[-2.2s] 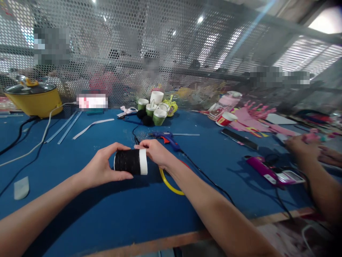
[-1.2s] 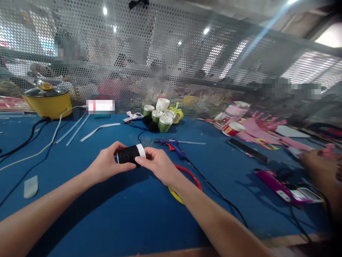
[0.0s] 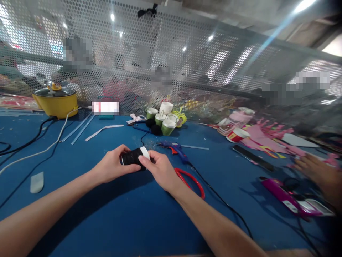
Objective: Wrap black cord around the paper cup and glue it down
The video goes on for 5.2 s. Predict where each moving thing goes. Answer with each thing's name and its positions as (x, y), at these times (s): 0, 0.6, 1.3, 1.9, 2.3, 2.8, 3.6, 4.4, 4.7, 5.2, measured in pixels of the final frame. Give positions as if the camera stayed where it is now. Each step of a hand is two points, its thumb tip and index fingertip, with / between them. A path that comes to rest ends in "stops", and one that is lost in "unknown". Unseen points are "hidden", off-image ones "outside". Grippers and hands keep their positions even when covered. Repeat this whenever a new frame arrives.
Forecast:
paper cup wrapped in black cord: (135, 159) (134, 158) (135, 159) (136, 159) (136, 157) (136, 157) (132, 155) (136, 163) (138, 168) (141, 175)
blue hot glue gun: (174, 148) (174, 148) (174, 148) (174, 148) (174, 148) (174, 148) (174, 148) (174, 148) (173, 141) (154, 138)
left hand: (140, 165)/(131, 157) (138, 162)/(131, 156) (139, 161)/(131, 157) (139, 159)/(131, 157) (139, 159)/(131, 156) (138, 159)/(130, 156) (137, 159)/(133, 152) (139, 175)/(141, 147) (138, 181)/(146, 151) (138, 186)/(149, 158)
right hand: (140, 156)/(142, 163) (143, 152)/(140, 162) (143, 155)/(141, 159) (143, 157)/(141, 160) (143, 158)/(141, 161) (141, 158)/(139, 159) (139, 159)/(139, 159) (178, 148)/(184, 150) (176, 149)/(178, 146) (152, 153)/(151, 151)

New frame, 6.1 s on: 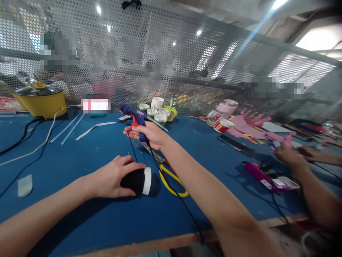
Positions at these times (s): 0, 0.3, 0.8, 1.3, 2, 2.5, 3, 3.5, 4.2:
paper cup wrapped in black cord: (137, 181) (131, 166) (127, 161) (126, 160) (126, 161) (126, 162) stops
blue hot glue gun: (135, 116) (150, 122) (161, 142) (164, 152) (164, 157) (163, 156) (164, 157) (165, 160) (165, 162)
left hand: (134, 191)/(145, 166) (127, 175)/(135, 155) (123, 168)/(132, 152) (123, 169)/(130, 151) (122, 169)/(131, 152) stops
right hand: (131, 129)/(130, 126) (147, 135)/(147, 129) (156, 152)/(155, 152) (159, 160)/(163, 166) (159, 165)/(168, 176) (160, 164)/(164, 172) (161, 165)/(164, 174) (161, 167)/(168, 176) (161, 169)/(166, 176)

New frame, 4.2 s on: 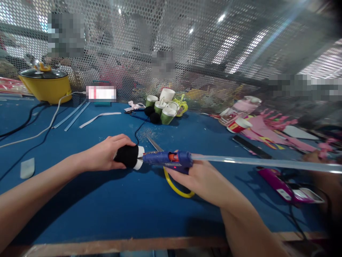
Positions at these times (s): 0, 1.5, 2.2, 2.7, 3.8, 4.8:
paper cup wrapped in black cord: (130, 157) (131, 159) (130, 157) (130, 157) (131, 158) (137, 157)
blue hot glue gun: (172, 159) (169, 147) (173, 155) (171, 159) (167, 145) (176, 134)
left hand: (125, 164)/(135, 147) (125, 165)/(137, 150) (125, 164)/(135, 148) (125, 164)/(135, 147) (124, 165)/(136, 149) (131, 165)/(147, 141)
right hand: (167, 166)/(172, 174) (166, 155)/(177, 166) (168, 163)/(177, 176) (167, 166)/(178, 179) (164, 153)/(172, 163) (143, 130)/(141, 150)

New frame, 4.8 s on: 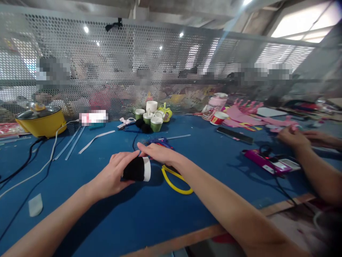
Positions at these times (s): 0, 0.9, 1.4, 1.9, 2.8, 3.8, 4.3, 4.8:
paper cup wrapped in black cord: (136, 169) (135, 169) (137, 169) (137, 171) (139, 176) (142, 172) stops
black cord strand: (134, 143) (135, 143) (138, 152) (136, 150) (148, 157) (147, 155) (143, 150) (142, 151)
left hand: (133, 178)/(141, 153) (132, 178)/(139, 149) (134, 182)/(134, 145) (132, 180)/(138, 149) (139, 187)/(137, 164) (140, 186)/(141, 164) stops
right hand: (136, 143)/(139, 162) (133, 170)/(138, 163) (141, 150)/(142, 149) (142, 145)/(144, 154) (146, 142)/(148, 146) (140, 150)/(145, 153) (139, 152)/(144, 155) (138, 154)/(143, 156)

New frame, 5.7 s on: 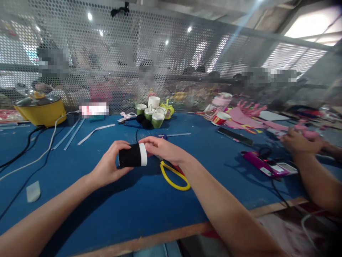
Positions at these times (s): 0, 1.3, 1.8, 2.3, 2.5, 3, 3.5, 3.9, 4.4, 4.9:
paper cup wrapped in black cord: (133, 156) (135, 167) (133, 165) (129, 161) (126, 158) stops
blue hot glue gun: (163, 137) hidden (161, 138) (163, 136) (160, 144) (159, 150) (159, 151) (159, 151) (161, 150) (160, 154)
left hand: (131, 165)/(131, 150) (138, 176)/(138, 157) (133, 173)/(134, 155) (130, 169)/(129, 152) (129, 166)/(127, 150) (128, 165)/(125, 150) (128, 166)/(126, 150) (128, 167)/(126, 151) stops
right hand: (142, 144)/(140, 146) (149, 134)/(151, 141) (164, 144)/(163, 142) (158, 146)/(160, 149) (155, 154)/(160, 158) (155, 158)/(168, 165) (156, 161)/(174, 167) (156, 160)/(176, 167) (156, 159)/(173, 165) (157, 162)/(175, 168)

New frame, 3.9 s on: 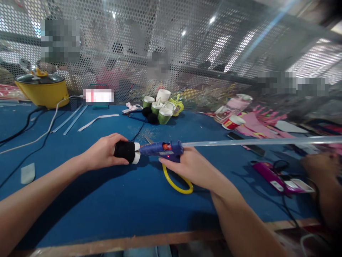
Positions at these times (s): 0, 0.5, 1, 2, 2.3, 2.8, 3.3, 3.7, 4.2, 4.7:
left hand: (128, 161)/(128, 143) (126, 162)/(129, 145) (126, 162)/(129, 145) (121, 164)/(129, 148) stops
right hand: (160, 158)/(181, 169) (161, 157)/(179, 166) (162, 160)/(180, 170) (160, 153)/(174, 163) (161, 156)/(176, 167) (162, 157)/(176, 168) (162, 163)/(175, 178) (162, 159)/(180, 170) (159, 153)/(171, 162) (162, 160)/(178, 171)

